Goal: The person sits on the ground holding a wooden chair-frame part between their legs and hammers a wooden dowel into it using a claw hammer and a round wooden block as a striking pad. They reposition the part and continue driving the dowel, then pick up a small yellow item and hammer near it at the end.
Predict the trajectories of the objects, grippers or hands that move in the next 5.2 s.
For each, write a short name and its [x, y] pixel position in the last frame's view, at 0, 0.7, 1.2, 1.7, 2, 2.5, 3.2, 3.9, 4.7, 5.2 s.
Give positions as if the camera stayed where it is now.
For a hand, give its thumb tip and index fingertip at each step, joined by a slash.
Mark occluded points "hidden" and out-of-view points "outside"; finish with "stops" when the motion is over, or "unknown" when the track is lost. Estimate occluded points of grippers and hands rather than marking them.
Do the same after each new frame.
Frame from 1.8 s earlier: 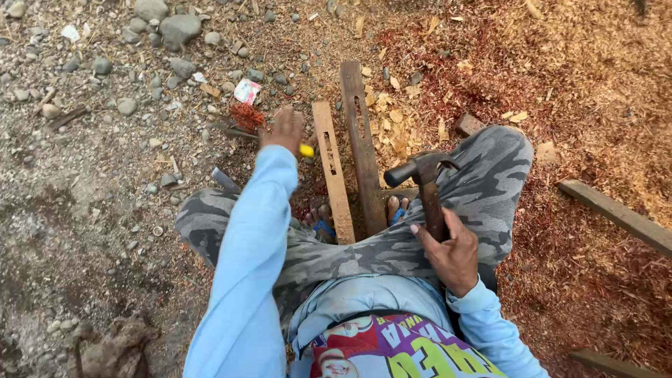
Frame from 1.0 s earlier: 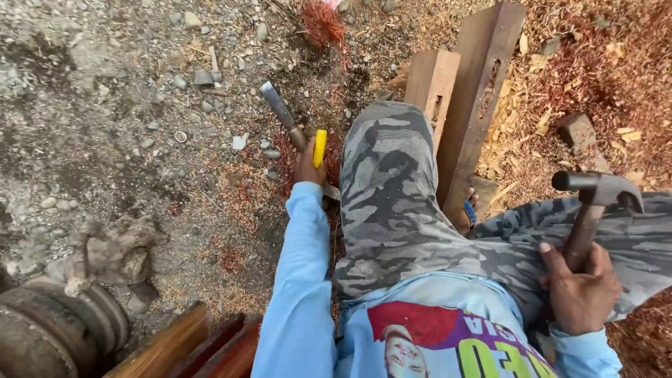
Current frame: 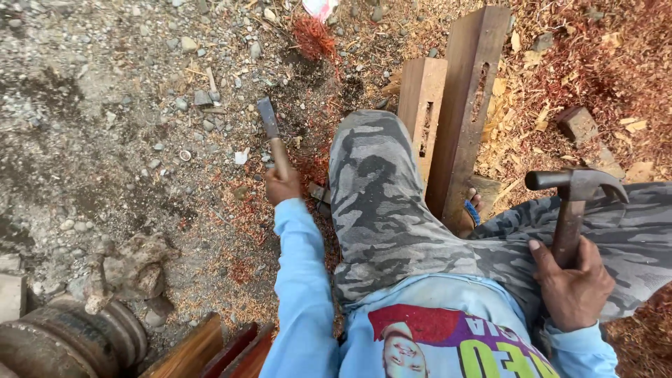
claw hammer with wooden handle: [570, 220] [544, 218] [581, 233] [603, 242] [592, 239] [592, 234] [591, 232] [594, 231] [590, 229] [588, 227]
wide chisel with round wooden handle: [276, 144] [358, 33] [454, 87] [451, 92] [424, 68] [471, 93] [471, 94] [473, 114] [469, 121] [468, 118]
left hand: [288, 169]/[282, 169] [403, 64]/[394, 20] [481, 114]/[482, 81] [476, 107]/[471, 77] [465, 84]/[462, 67] [498, 119]/[499, 94] [496, 120]/[496, 99] [499, 146]/[497, 112] [495, 156]/[490, 125] [493, 153]/[490, 119]
right hand: [536, 244]/[557, 248] [515, 242]/[543, 232] [538, 257]/[561, 244] [556, 260]/[573, 254] [550, 258]/[567, 252] [547, 252]/[570, 241] [548, 251]/[568, 242] [551, 248]/[574, 238] stops

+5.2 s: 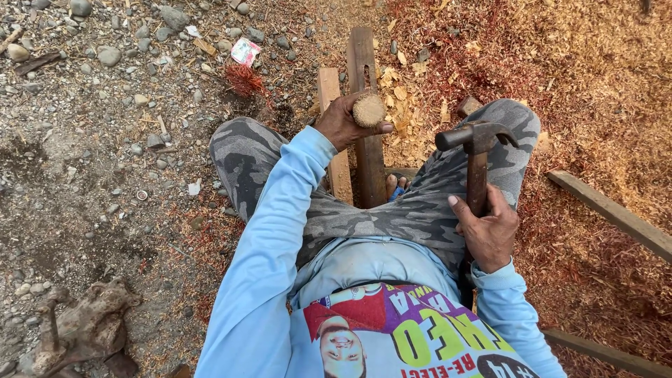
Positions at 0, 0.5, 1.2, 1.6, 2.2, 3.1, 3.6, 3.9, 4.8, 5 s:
claw hammer with wooden handle: [477, 174] [474, 175] [461, 166] [445, 156] [443, 134] [401, 139] [407, 141] [360, 161] [376, 160] [375, 164]
wide chisel with round wooden handle: [368, 110] [359, 98] [362, 103] [364, 109] [363, 116] [353, 116] hidden hidden hidden hidden
left hand: [390, 131]/[384, 107] [383, 117]/[374, 100] [385, 123]/[376, 106] [385, 129]/[375, 112] [382, 133]/[377, 110] [376, 138]/[376, 107] [369, 116]/[379, 105] [483, 119]/[499, 104] [405, 150]/[423, 136] [368, 143]/[386, 128]
right hand: [452, 199]/[468, 185] [451, 199]/[467, 186] [440, 193]/[456, 177] [425, 186]/[440, 166] [423, 171]/[447, 140] [400, 169]/[420, 130] [407, 170]/[426, 128] [368, 197]/[389, 151] [380, 200]/[396, 153] [380, 201]/[394, 155]

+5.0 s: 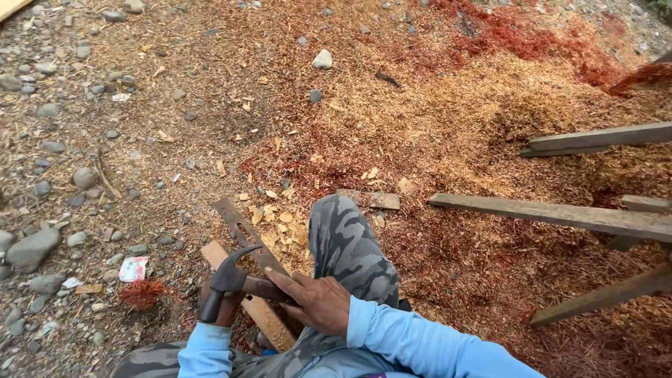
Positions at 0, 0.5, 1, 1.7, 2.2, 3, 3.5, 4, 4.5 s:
claw hammer with wooden handle: [257, 287] [265, 275] [254, 303] [312, 243] [307, 243] [308, 244] [301, 243] [255, 260] [250, 261]
left hand: [260, 263]/[267, 242] [258, 271]/[250, 253] [294, 255]/[286, 231] [249, 254]/[232, 239] [251, 249]/[238, 240] [247, 245]/[235, 238] [247, 247]/[239, 241] [254, 258]/[244, 245] [250, 257]/[240, 243]
right hand: [284, 311]/[267, 270] [289, 302]/[275, 263] [278, 326]/[265, 285] [312, 272]/[321, 261] [309, 274]/[318, 261] [309, 271]/[318, 260] [305, 273]/[312, 259] [278, 279]/[280, 261] [275, 279]/[274, 262]

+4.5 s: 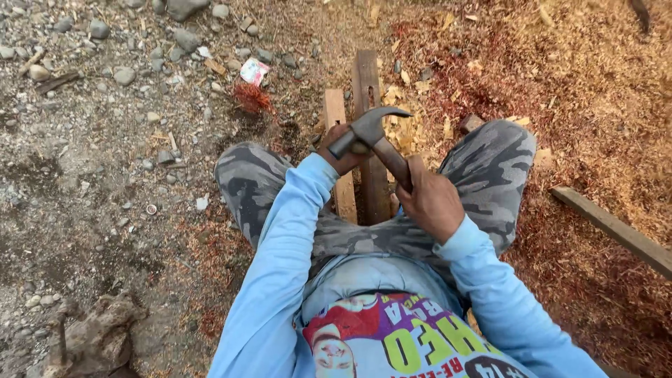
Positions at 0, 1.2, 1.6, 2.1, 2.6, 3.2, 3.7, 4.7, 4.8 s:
claw hammer with wooden handle: [388, 154] [635, 184] [598, 168] [517, 167] [497, 159] [479, 151] hidden [520, 201] [513, 200]
wide chisel with round wooden handle: [358, 146] [377, 127] [383, 130] [364, 125] [366, 124] [367, 125] [377, 124] [360, 117] [360, 116]
left hand: [374, 150]/[374, 130] [392, 143]/[384, 116] [397, 141]/[391, 118] [380, 134]/[370, 110] [380, 139]/[375, 121] [385, 140]/[379, 124] [394, 138]/[387, 127] [384, 138]/[376, 126] [385, 136]/[376, 123]
right hand: [398, 185]/[410, 171] [580, 184]/[591, 191] [551, 181]/[564, 184] [500, 183]/[502, 191] [465, 183]/[461, 187] [464, 172]/[461, 166] [465, 178]/[464, 172] [493, 213]/[507, 217] [487, 214]/[502, 216]

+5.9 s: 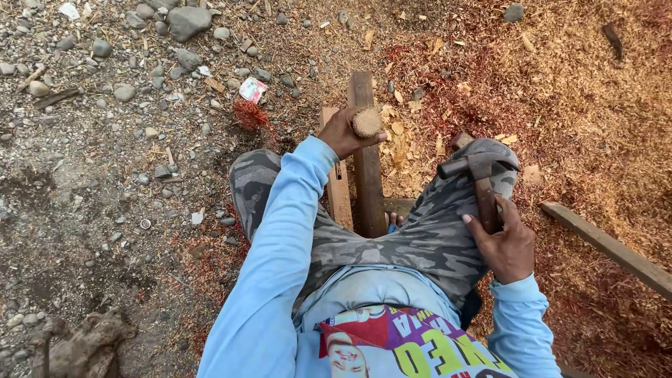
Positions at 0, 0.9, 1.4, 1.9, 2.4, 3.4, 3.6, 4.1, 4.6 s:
claw hammer with wooden handle: [484, 192] [484, 193] [484, 194] [485, 196] [491, 195] [489, 188] [474, 173] [403, 144] [402, 144]
right hand: [466, 219]/[494, 197] [465, 218]/[493, 196] [466, 219]/[495, 199] [467, 221]/[495, 200] [472, 221]/[501, 200] [471, 216]/[500, 191] [453, 199]/[482, 165] [402, 179]/[416, 135] [412, 174]/[420, 125]

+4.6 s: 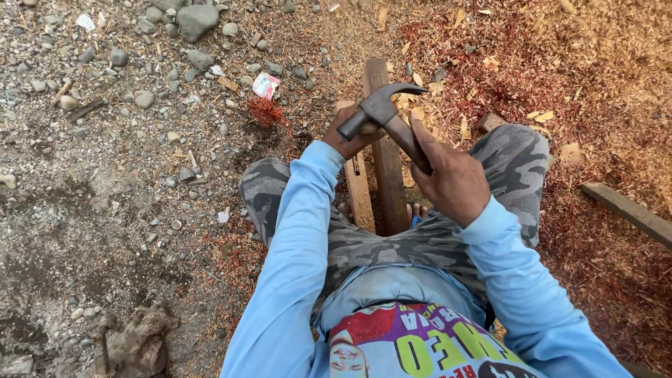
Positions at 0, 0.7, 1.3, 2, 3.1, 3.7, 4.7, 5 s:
claw hammer with wooden handle: [401, 133] [431, 130] [432, 157] [461, 167] [462, 158] [453, 143] [412, 152] [425, 146]
wide chisel with round wooden handle: [368, 125] [358, 115] [366, 107] [363, 104] [363, 98] [365, 119] [378, 130] [377, 130]
left hand: [385, 133]/[383, 107] [377, 128]/[375, 105] [388, 121]/[383, 109] [385, 116]/[374, 97] [384, 112]/[372, 96] [383, 131]/[374, 113] [397, 140]/[392, 118] [394, 141]/[387, 119]
right hand: [414, 164]/[418, 112] [417, 156]/[444, 112] [425, 188]/[444, 139] [447, 198]/[472, 150] [447, 191]/[472, 142] [435, 176]/[460, 122] [412, 184]/[421, 135] [414, 178]/[433, 130]

